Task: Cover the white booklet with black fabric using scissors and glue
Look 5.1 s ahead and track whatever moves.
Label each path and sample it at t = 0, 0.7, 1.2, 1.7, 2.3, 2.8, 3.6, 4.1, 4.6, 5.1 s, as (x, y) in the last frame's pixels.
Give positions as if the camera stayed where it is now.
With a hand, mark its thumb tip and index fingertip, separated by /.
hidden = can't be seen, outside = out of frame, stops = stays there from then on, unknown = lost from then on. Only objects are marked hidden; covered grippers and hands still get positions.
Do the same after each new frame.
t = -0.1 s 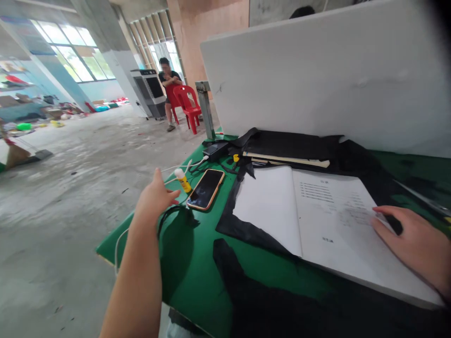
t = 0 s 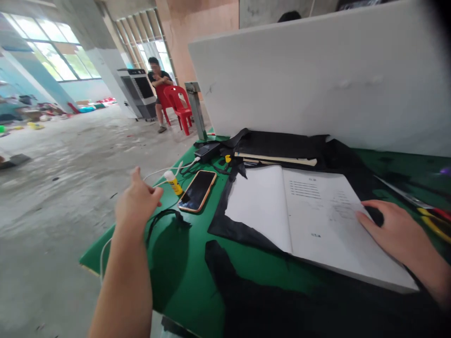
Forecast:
black cover fabric: (225, 225) (225, 225) (225, 225) (225, 225) (225, 225) (223, 247) (228, 249) (232, 248) (230, 237) (230, 237)
left hand: (158, 186)/(139, 167) (253, 240)/(257, 213) (255, 258)/(259, 226) (253, 259)/(260, 228) (247, 214)/(243, 196) (244, 180)/(242, 185) (254, 179)/(258, 179) (247, 172)/(252, 172) (245, 165)/(241, 152) (312, 232)/(310, 217)
right hand: (359, 212)/(361, 205) (344, 216)/(362, 201) unknown

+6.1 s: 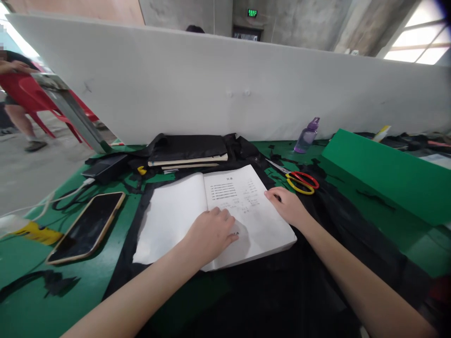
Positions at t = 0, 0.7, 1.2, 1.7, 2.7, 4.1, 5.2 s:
white booklet: (220, 207) (220, 207) (220, 207) (225, 205) (212, 224) (218, 223) (216, 224)
left hand: (236, 236)/(230, 226) (238, 234)/(230, 225) (237, 234)/(229, 226) (236, 230)/(227, 227) (219, 196)/(220, 194) (221, 201)/(217, 196) (220, 200)/(215, 196)
right hand: (266, 194)/(266, 198) (268, 190)/(266, 195) (271, 188)/(269, 186) (278, 185)/(270, 189) (233, 254)/(223, 211) (254, 220)/(261, 189) (254, 197)/(250, 194)

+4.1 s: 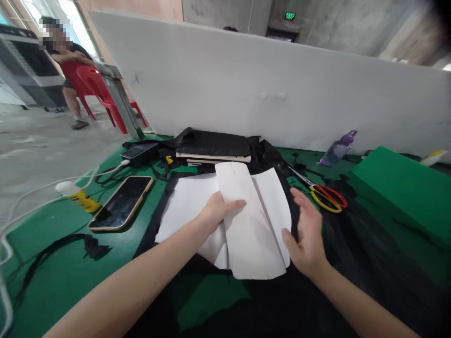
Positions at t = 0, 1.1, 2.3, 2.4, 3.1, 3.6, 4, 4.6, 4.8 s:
white booklet: (236, 223) (235, 224) (239, 222) (238, 220) (214, 218) (231, 219) (238, 221) stops
black cover fabric: (197, 265) (197, 265) (197, 265) (197, 265) (197, 265) (197, 265) (197, 265) (197, 265) (152, 260)
left hand: (247, 202)/(240, 196) (246, 201)/(239, 196) (215, 268)/(220, 251) (217, 266)/(219, 251) (219, 279)/(218, 248) (223, 281)/(221, 247) (206, 199)/(207, 192) (208, 182)/(210, 170) (190, 169)/(197, 168)
right hand: (283, 228)/(296, 198) (280, 204)/(274, 201) (289, 212)/(284, 214) (288, 204)/(285, 209) (246, 176)/(250, 175) (287, 202)/(285, 205) (291, 216)/(282, 218) (284, 205)/(272, 210) (284, 214)/(278, 217)

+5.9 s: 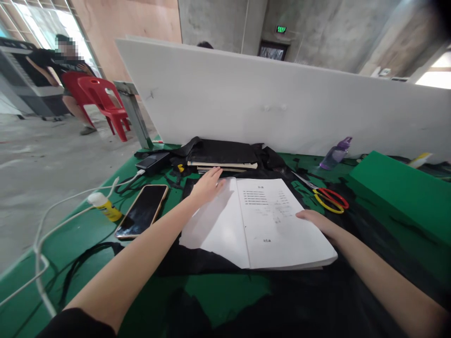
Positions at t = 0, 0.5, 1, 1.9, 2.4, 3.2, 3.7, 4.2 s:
white booklet: (252, 223) (254, 221) (253, 215) (252, 214) (254, 219) (256, 214) (244, 219) (240, 217)
left hand: (223, 180)/(223, 170) (231, 192)/(226, 183) (230, 193)/(226, 183) (230, 193)/(226, 185) (230, 193)/(225, 185) (230, 192)/(226, 186) (228, 193)/(227, 186) (228, 197)/(229, 185)
right hand: (295, 216)/(292, 218) (299, 199)/(289, 201) (269, 175)/(269, 179) (272, 181)/(268, 181) (296, 205)/(286, 208) (293, 188)/(277, 195) (242, 178)/(253, 180) (232, 191)/(238, 192)

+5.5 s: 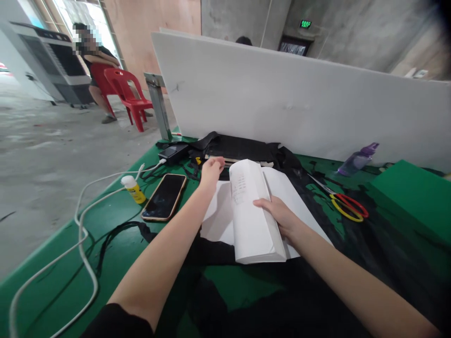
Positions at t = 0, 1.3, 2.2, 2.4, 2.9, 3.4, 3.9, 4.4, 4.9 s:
white booklet: (252, 216) (253, 217) (241, 219) (239, 223) (246, 221) (247, 217) (251, 217) stops
right hand: (254, 203)/(251, 198) (255, 204)/(252, 199) (230, 203)/(230, 199) (217, 203)/(221, 191) (195, 205)/(194, 210) (199, 193)/(200, 204) (210, 188)/(209, 200) (198, 199)/(195, 207) (204, 201)/(203, 208)

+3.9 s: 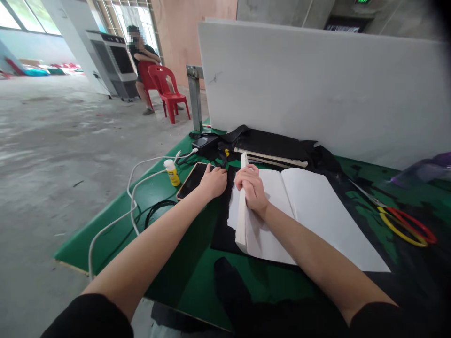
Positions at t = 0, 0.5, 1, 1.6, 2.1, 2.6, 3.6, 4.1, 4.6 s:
white booklet: (285, 214) (286, 209) (286, 211) (290, 214) (300, 216) (292, 221) (302, 225) stops
left hand: (225, 178)/(230, 176) (218, 167)/(219, 167) (232, 196)/(231, 181) (252, 255)/(260, 226) (260, 245)/(263, 218) (279, 198)/(279, 185) (276, 199)/(275, 186) unknown
right hand: (244, 179)/(242, 191) (230, 188)/(226, 195) (238, 190)/(236, 197) (345, 203)/(342, 199) (373, 219)/(372, 192) (284, 199)/(283, 183) (280, 202)/(284, 185) (276, 202)/(281, 186) (274, 201)/(280, 186)

